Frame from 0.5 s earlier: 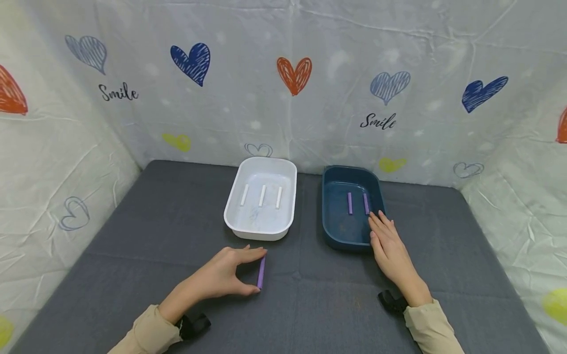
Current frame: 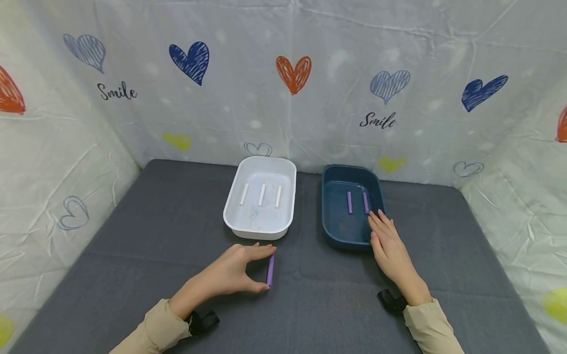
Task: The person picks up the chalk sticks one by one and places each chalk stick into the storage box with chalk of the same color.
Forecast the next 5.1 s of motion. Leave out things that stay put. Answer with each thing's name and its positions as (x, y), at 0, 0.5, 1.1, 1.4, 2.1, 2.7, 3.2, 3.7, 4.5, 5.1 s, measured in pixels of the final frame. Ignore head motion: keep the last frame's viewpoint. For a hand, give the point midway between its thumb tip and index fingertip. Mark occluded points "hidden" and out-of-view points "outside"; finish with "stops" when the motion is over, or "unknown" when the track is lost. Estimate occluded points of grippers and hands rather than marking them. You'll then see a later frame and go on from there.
purple chalk stick: (270, 270) (283, 267) (295, 260) (302, 256) (313, 240) (323, 226) (333, 215) (341, 205) (343, 195) hidden
left hand: (257, 263) (268, 261) (281, 254) (287, 250) (298, 235) (308, 223) (318, 212) (325, 203) (328, 192) (318, 194)

